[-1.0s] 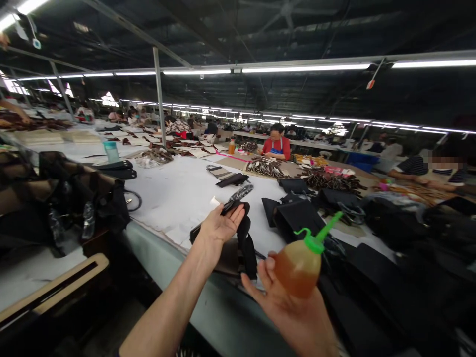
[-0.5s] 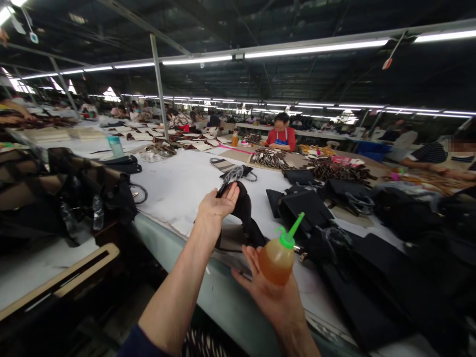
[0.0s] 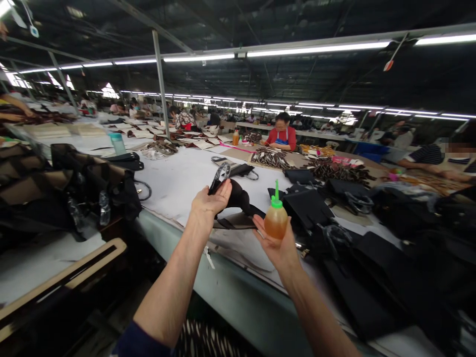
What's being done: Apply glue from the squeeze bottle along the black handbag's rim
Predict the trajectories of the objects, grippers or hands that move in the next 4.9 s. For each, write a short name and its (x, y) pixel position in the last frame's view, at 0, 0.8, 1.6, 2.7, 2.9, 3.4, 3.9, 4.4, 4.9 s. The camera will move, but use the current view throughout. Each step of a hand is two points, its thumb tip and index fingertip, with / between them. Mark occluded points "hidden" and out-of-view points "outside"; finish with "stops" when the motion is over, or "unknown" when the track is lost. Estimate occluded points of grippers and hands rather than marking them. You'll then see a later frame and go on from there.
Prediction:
amber glue squeeze bottle with green nozzle: (276, 221) (260, 177) (302, 194) (289, 198) (286, 199) (287, 199) (288, 200) (285, 201) (283, 203)
black handbag with tan interior and loop handles: (237, 206) (221, 204) (246, 244) (237, 241) (241, 243) (244, 241) (239, 243) stops
left hand: (208, 189)/(225, 182) (214, 200)/(217, 196) (278, 231)/(277, 224) (189, 228)/(195, 225) (205, 223)/(211, 210) (245, 240)/(243, 244) (214, 224)/(199, 245) (223, 232)/(218, 197) (236, 224)/(219, 206)
right hand: (288, 216)/(267, 213) (270, 173)/(254, 174) (302, 191)/(286, 190) (300, 189)/(281, 188) (297, 189)/(278, 188) (298, 190)/(280, 188) (300, 189)/(280, 188) (297, 189)/(278, 190) (294, 189)/(276, 189)

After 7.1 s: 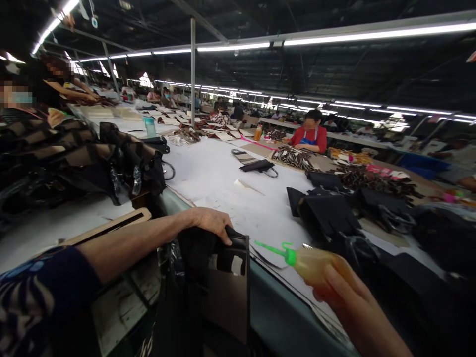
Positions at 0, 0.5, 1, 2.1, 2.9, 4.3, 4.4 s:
amber glue squeeze bottle with green nozzle: (320, 269) (320, 276) (310, 276) (309, 280) (310, 285) (309, 327) (309, 333)
black handbag with tan interior and loop handles: (208, 293) (205, 322) (202, 327) (202, 328) (197, 335) stops
left hand: (229, 246)/(230, 247) (225, 272)/(225, 274) (224, 276)/(224, 276) (225, 277)/(223, 277) (225, 274)/(224, 274) (225, 270)/(225, 270) (225, 270)/(225, 270)
right hand: (325, 266)/(313, 254) (318, 277)/(323, 253) (309, 274)/(314, 252) (311, 285)/(313, 260) (311, 285)/(311, 261) (310, 333)/(306, 297) (311, 340)/(305, 303)

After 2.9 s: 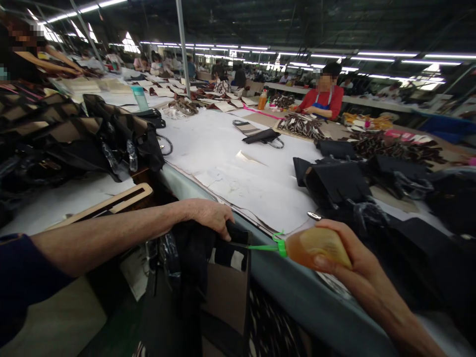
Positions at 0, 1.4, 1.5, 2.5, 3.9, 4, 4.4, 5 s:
amber glue squeeze bottle with green nozzle: (315, 250) (312, 286) (311, 291) (310, 229) (283, 202) (284, 201) (284, 207) (284, 210)
black handbag with tan interior and loop handles: (202, 293) (204, 296) (204, 294) (223, 195) (222, 210) (221, 211) (221, 214) (221, 217)
left hand: (227, 241)/(227, 241) (228, 238)/(228, 238) (227, 237)/(227, 237) (244, 166)/(244, 168) (240, 189)/(243, 178) (239, 190)/(242, 180) (235, 193)/(240, 184) (232, 200)/(239, 192)
right hand: (318, 251)/(318, 228) (313, 292)/(310, 260) (313, 298)/(309, 265) (316, 227)/(310, 219) (283, 201)/(288, 194) (283, 200)/(288, 194) (283, 204)/(287, 199) (283, 208)/(287, 202)

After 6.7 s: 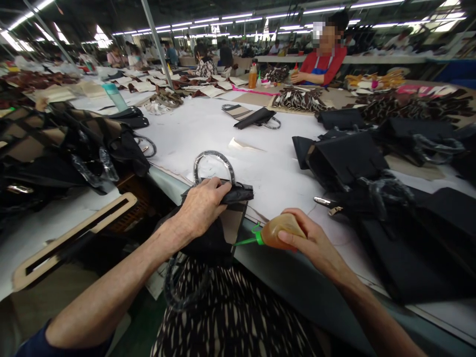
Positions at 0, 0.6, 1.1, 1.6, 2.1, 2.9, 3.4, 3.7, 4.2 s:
amber glue squeeze bottle with green nozzle: (281, 233) (283, 248) (294, 256) (295, 262) (293, 270) (468, 200) (462, 242) (474, 279) (433, 241)
black handbag with tan interior and loop handles: (208, 224) (209, 224) (208, 223) (210, 218) (208, 215) (204, 205) (202, 183) (216, 151) (247, 166)
left hand: (222, 202)/(228, 194) (224, 202)/(229, 193) (224, 198)/(228, 190) (226, 192)/(228, 186) (224, 186)/(225, 183) (218, 176)/(221, 175) (211, 152)/(216, 151) (253, 149)/(261, 150) (281, 208)/(287, 209)
right hand: (279, 231)/(282, 218) (281, 246)/(282, 231) (294, 250)/(293, 242) (297, 254)/(291, 253) (296, 261)/(287, 260) (431, 209)/(401, 193) (442, 248)/(433, 226) (466, 276)/(458, 272) (458, 234)/(424, 236)

